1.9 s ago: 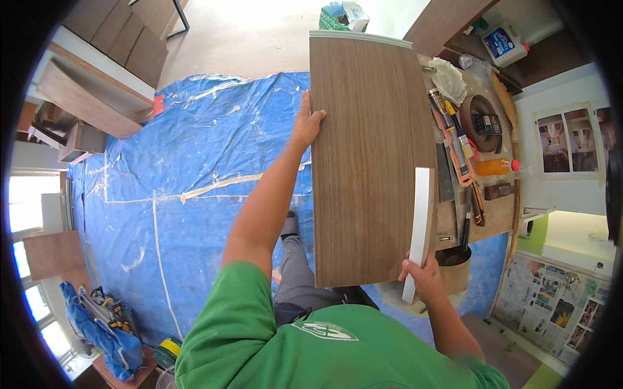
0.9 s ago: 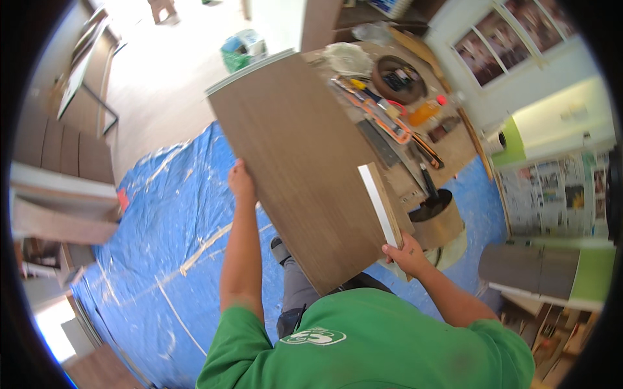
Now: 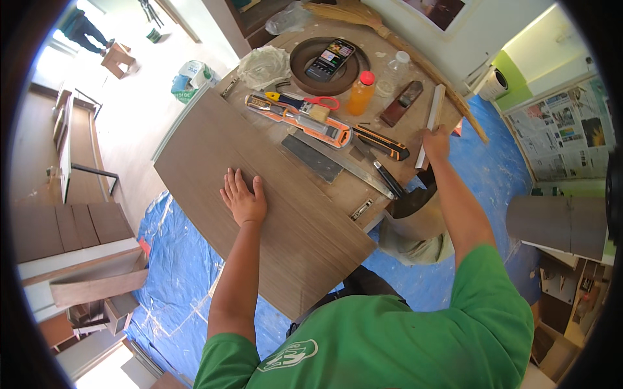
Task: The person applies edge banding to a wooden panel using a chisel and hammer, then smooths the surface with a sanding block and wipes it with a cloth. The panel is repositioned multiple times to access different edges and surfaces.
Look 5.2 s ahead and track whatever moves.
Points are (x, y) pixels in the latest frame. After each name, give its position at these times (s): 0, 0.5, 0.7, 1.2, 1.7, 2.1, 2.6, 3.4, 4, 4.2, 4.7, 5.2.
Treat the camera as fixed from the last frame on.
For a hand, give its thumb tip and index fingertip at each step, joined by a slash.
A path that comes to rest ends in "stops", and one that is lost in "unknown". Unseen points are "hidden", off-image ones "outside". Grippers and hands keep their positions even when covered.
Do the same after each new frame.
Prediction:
long wooden sanding block: (431, 124) (423, 122) (432, 157) stops
white cloth: (265, 67) (265, 67) (265, 67) (255, 67) (235, 117) (311, 220) (282, 272) (293, 262) (272, 335) (265, 353) (255, 365) (257, 362)
clear plastic bottle: (392, 75) (392, 75) (392, 75) (392, 75) (392, 75) (392, 75) (390, 60) (366, 256) (322, 321) (303, 349) (277, 369) (279, 377)
left hand: (256, 179)/(236, 171) (260, 180)/(239, 172) (258, 182)/(237, 174) (261, 182)/(241, 173) (255, 181)/(240, 172) (281, 209)/(297, 192) (253, 264)/(271, 244) (254, 262)/(275, 233) (247, 339)/(255, 300) (240, 355)/(244, 325) (225, 360)/(233, 346) (226, 356)/(235, 346)
right hand: (425, 128)/(433, 132) (416, 102)/(421, 106) (293, 78)/(299, 81) (261, 66)/(262, 62) (249, 112)/(249, 110) (340, 146)/(342, 130) (383, 64)/(399, 52) (378, 275)/(361, 233) (350, 328)/(322, 299) (329, 355)/(301, 330) (305, 375)/(279, 357) (303, 382)/(283, 369)

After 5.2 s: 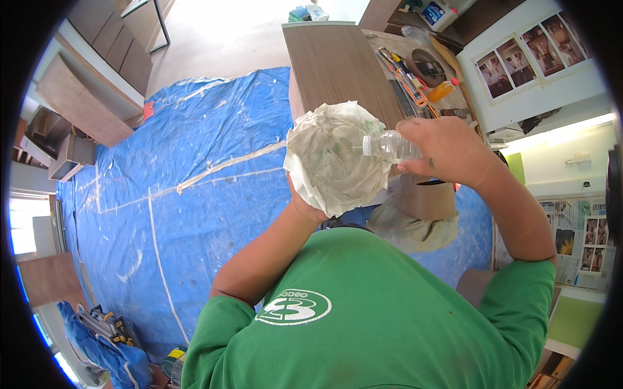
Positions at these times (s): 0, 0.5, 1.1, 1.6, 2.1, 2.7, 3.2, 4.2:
white cloth: (337, 158) (345, 162) (350, 164) (347, 164) (352, 163) (384, 153) (390, 155) (304, 176)
clear plastic bottle: (395, 147) (399, 145) (411, 156) (410, 156) (408, 161) (454, 140) (461, 122) (463, 125)
left hand: (307, 136)/(342, 122) (319, 138)/(350, 127) (326, 143)/(355, 132) (325, 146)/(347, 134) (327, 143)/(351, 133) (367, 130)/(383, 124) (373, 138)/(388, 130) (302, 185)/(298, 166)
right hand: (409, 166)/(409, 135) (411, 165)/(415, 137) (419, 175)/(428, 151) (421, 174)/(429, 156) (414, 183)/(417, 156) (447, 143)/(449, 131) (455, 120)/(462, 122) (412, 138)/(417, 126)

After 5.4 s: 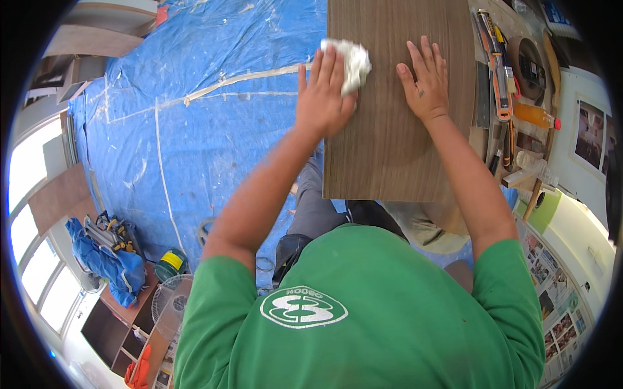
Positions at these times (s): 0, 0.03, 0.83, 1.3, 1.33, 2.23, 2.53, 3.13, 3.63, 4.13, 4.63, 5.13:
white cloth: (349, 64) (348, 52) (343, 83) (332, 133) (332, 147) (337, 99) outside (344, 5) outside outside (341, 33) (336, 36)
left hand: (350, 92)/(338, 54) (351, 78)/(338, 41) (347, 109)/(328, 72) (340, 159)/(321, 124) (338, 175)/(320, 140) (345, 129)/(321, 93) (352, 7)/outside (351, 30)/outside outside outside (344, 53)/(327, 19) unknown

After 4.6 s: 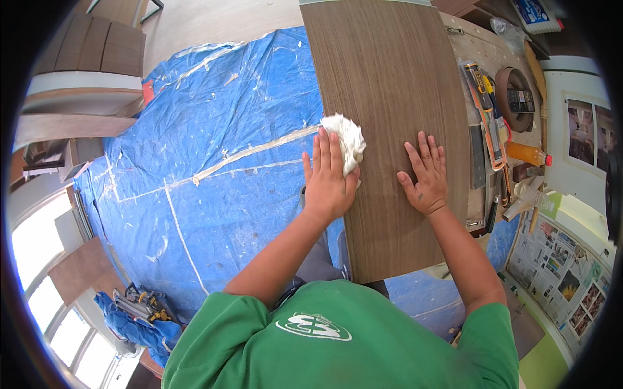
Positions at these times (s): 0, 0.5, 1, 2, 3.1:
white cloth: (345, 141) (341, 149) (338, 157) (312, 5) (357, 133)

